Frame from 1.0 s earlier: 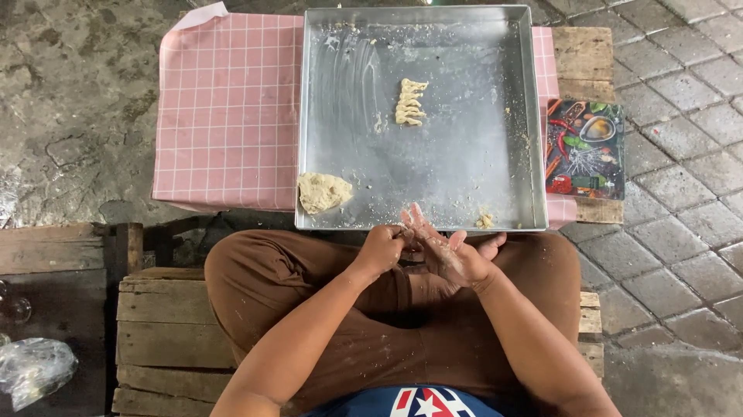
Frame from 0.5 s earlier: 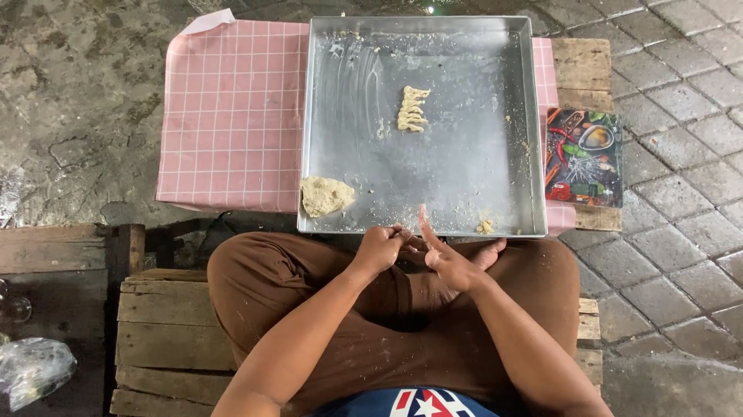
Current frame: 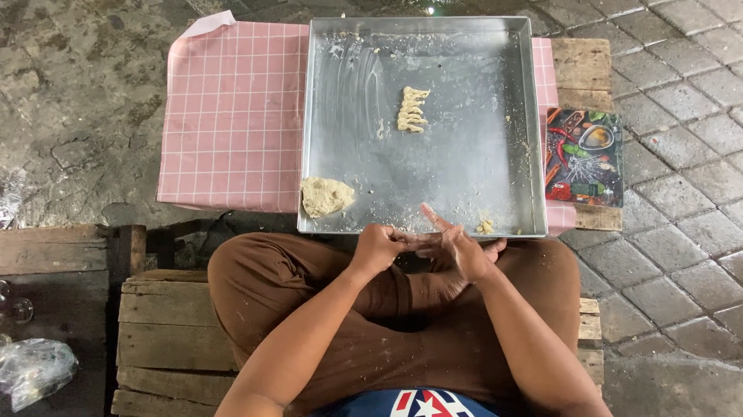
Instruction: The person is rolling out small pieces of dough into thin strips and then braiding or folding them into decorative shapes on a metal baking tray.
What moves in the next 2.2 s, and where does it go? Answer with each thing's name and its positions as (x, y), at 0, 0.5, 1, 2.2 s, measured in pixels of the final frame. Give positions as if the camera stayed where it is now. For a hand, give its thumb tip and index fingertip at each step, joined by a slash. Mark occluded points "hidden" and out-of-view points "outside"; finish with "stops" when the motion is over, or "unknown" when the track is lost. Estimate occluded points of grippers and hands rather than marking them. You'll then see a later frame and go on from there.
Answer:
left hand: (411, 247)/(407, 245) (413, 248)/(409, 247) (408, 244)/(409, 241) (328, 195)/(327, 173)
right hand: (453, 220)/(427, 206) (428, 241)/(417, 224) (424, 229)/(411, 229) (351, 201)/(354, 201)

